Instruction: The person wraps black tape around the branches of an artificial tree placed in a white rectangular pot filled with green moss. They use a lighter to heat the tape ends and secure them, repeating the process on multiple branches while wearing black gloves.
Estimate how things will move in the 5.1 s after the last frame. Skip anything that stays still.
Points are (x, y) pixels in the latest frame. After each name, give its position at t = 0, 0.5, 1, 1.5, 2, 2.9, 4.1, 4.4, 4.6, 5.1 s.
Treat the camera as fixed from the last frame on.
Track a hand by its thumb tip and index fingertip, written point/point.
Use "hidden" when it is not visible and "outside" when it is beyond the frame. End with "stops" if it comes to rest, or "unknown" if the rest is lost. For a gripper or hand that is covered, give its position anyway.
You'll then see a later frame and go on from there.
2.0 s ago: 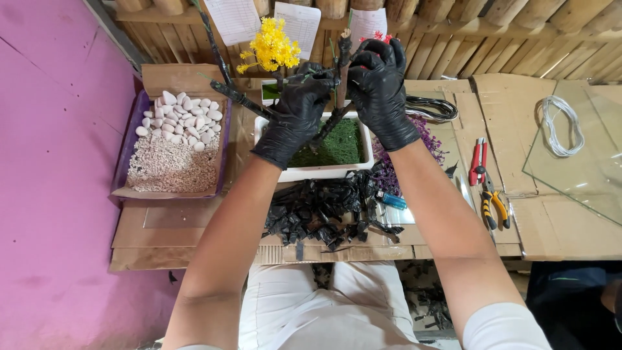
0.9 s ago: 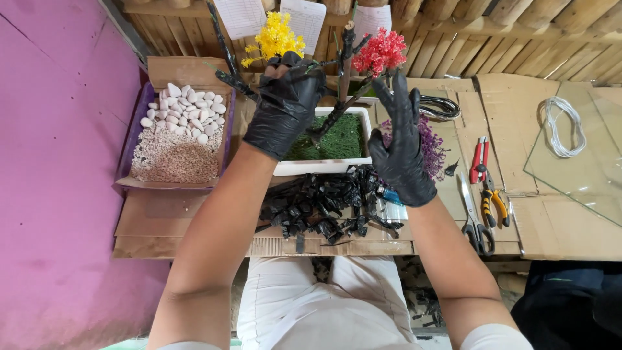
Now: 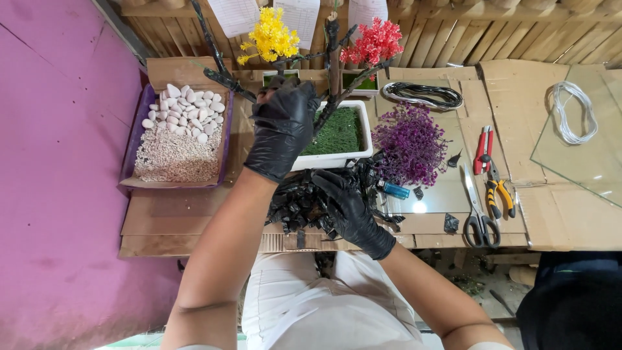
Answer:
left hand: (321, 108)/(310, 103) (325, 118)/(317, 125) (329, 120)/(322, 129) (319, 102)/(317, 87) (329, 96)/(327, 88) (326, 88)/(333, 80) (328, 76)/(319, 72) (323, 82)/(315, 80) (325, 83)/(314, 82) (324, 76)/(315, 74)
right hand: (328, 200)/(312, 177) (330, 130)/(341, 109) (321, 107)/(329, 97) (338, 98)/(342, 95) (342, 80)/(342, 75) (333, 65)/(340, 44) (355, 132)/(346, 115) (337, 151)/(329, 136) (328, 157)/(321, 144) (326, 144)/(319, 131)

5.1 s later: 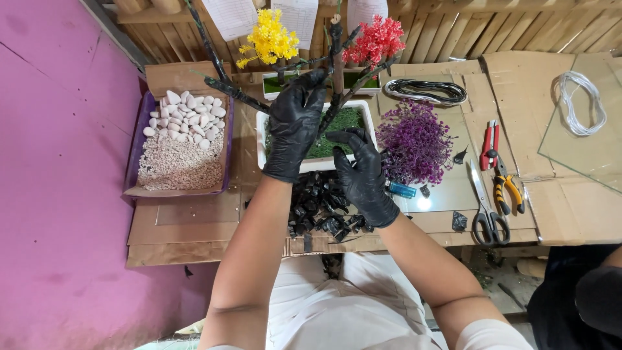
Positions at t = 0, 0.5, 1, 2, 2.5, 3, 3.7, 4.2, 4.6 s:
left hand: (329, 79)/(319, 78) (330, 88)/(319, 84) (332, 99)/(321, 100) (319, 100)/(325, 95) (318, 96)/(325, 92) (334, 93)/(331, 84) (331, 91)/(327, 82) (336, 94)/(331, 85) (335, 96)/(330, 85)
right hand: (333, 149)/(325, 136) (334, 153)/(324, 142) (338, 131)/(338, 113) (330, 101)/(334, 94) (338, 102)/(339, 95) (343, 101)/(342, 98) (339, 95)/(345, 96) (400, 157)/(393, 149) (401, 191)/(396, 177)

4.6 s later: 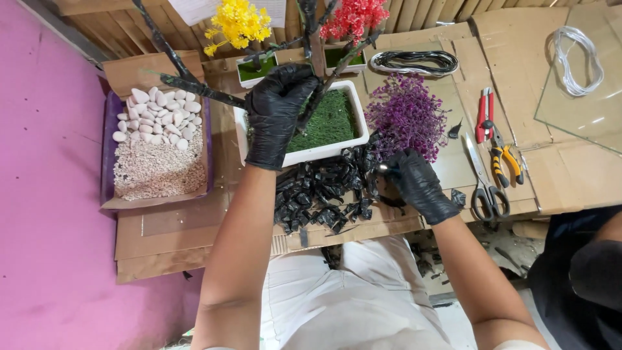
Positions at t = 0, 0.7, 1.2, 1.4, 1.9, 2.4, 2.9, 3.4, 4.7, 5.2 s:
blue lighter: (386, 169) (347, 114) (338, 99) (335, 101) (328, 101) (352, 113) (341, 67) (351, 97) (346, 105) (347, 104)
right hand: (395, 174)/(389, 160) (329, 113)/(335, 110) (322, 94)/(333, 88) (319, 99)/(330, 92) (308, 103)/(319, 100) (330, 108)/(341, 101) (301, 78)/(317, 65) (333, 91)/(342, 86) (329, 116)/(338, 96) (324, 100)/(333, 96)

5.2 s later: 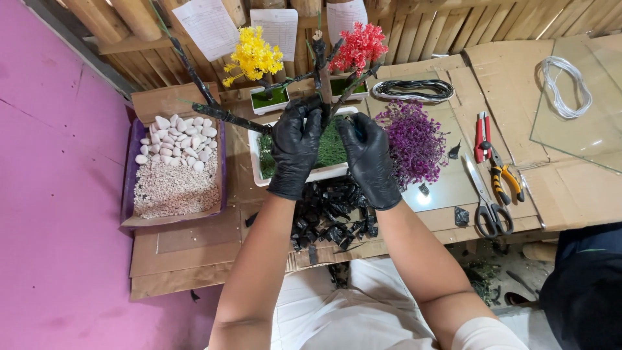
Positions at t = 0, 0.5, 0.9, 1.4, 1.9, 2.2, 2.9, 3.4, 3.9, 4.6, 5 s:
blue lighter: (354, 124) (344, 118) (357, 124) (396, 174) (405, 185) (403, 186) (403, 184) (403, 185) (400, 189) (402, 187) (395, 190)
left hand: (315, 109)/(318, 103) (321, 106)/(317, 101) (329, 100)/(323, 100) (301, 202)/(310, 199) (274, 228)/(281, 229) (277, 226)/(283, 222) (277, 225)/(280, 223) (279, 226)/(285, 224) (281, 227)/(280, 227) (279, 227)/(280, 226) (275, 227)/(276, 225)
right hand: (332, 123)/(341, 119) (324, 122)/(331, 115) (335, 132)/(348, 119) (381, 180)/(388, 158) (408, 193)/(409, 174) (405, 192)/(408, 173) (406, 190)/(405, 172) (405, 190)/(405, 174) (399, 196)/(401, 181) (399, 193)/(402, 178) (394, 195)/(395, 178)

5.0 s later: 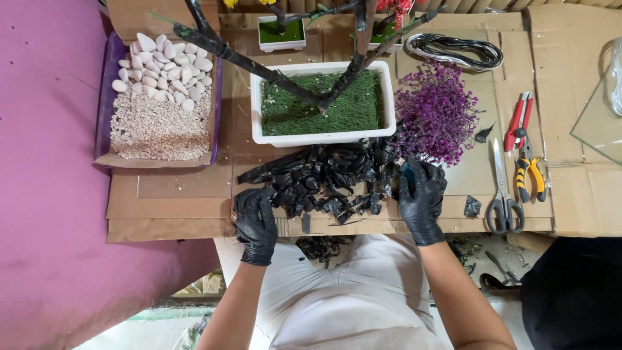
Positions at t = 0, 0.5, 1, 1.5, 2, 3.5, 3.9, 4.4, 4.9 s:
long black tape strip: hidden hidden hidden hidden hidden (333, 165) (341, 153) (391, 114) (358, 95)
left hand: (265, 196)/(267, 193) (264, 197)/(266, 189) (259, 195)/(262, 190) (257, 173)/(256, 165) (301, 175)/(305, 169) (289, 137)/(288, 140) (291, 134)/(290, 129) (365, 96)/(364, 81) (349, 87)/(346, 72)
right hand: (404, 177)/(410, 158) (400, 177)/(404, 160) (407, 178)/(409, 160) (344, 192)/(350, 180) (346, 175)/(348, 167) (375, 179)/(372, 171) (392, 165)/(389, 152) (485, 97)/(498, 52) (358, 117)/(365, 99)

